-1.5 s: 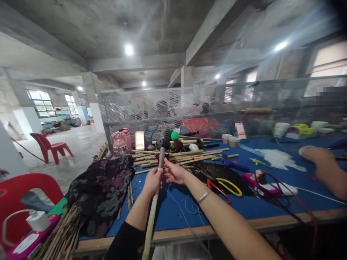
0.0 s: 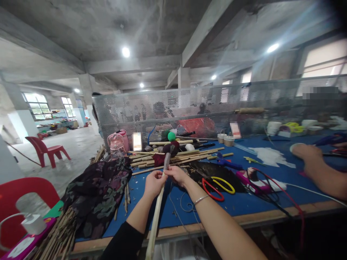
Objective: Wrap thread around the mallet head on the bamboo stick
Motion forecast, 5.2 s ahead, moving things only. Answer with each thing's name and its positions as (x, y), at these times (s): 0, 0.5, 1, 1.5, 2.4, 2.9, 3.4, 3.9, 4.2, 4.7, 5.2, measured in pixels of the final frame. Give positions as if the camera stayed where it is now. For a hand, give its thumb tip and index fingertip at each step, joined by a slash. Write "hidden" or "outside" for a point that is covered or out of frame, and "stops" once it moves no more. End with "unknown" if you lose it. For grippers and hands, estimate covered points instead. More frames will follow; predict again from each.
left hand: (168, 174)/(165, 176) (171, 177)/(167, 181) (170, 180)/(166, 183) (170, 180)/(165, 183) (169, 178)/(162, 183) (168, 178)/(168, 182) (169, 178)/(166, 182) stops

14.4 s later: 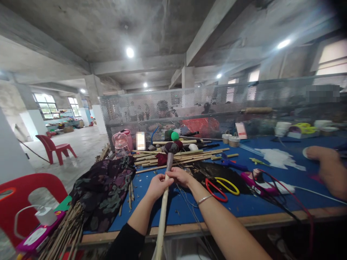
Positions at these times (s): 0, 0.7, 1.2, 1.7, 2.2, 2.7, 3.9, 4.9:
bamboo stick with dark mallet head: (165, 192) (152, 192) (152, 193) stops
thin gray thread: (189, 204) (184, 214) (184, 212) (184, 211) (184, 210) (184, 208) (184, 210) (189, 228)
left hand: (173, 178)/(169, 181) (159, 169)/(157, 175) (158, 169)/(157, 174) (160, 170)/(159, 175) (161, 171)/(159, 175) stops
right hand: (165, 173)/(168, 176) outside unknown

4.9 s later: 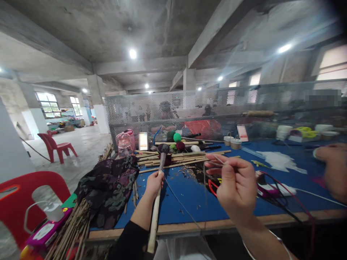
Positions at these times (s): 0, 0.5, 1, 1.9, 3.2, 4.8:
thin gray thread: (198, 224) hidden hidden (193, 218) (188, 204) (179, 194)

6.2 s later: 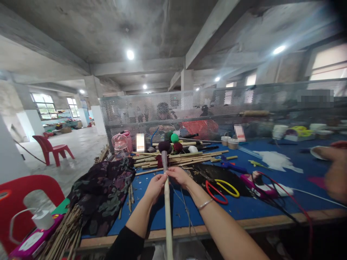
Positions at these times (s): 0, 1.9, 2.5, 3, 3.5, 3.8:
bamboo stick with dark mallet head: (167, 192) (153, 193) (155, 195) stops
thin gray thread: (185, 207) (175, 203) stops
maroon-headed mallet with gray handle: (178, 147) (244, 92) (105, 238) outside (107, 253) (108, 253)
left hand: (168, 174)/(168, 179) (154, 170)/(155, 178) (157, 173)/(159, 180) stops
right hand: (165, 172)/(167, 176) (272, 93)/(259, 77) (128, 224)/(117, 205) (127, 246)/(113, 228) (125, 236)/(107, 232) (125, 236)/(109, 230)

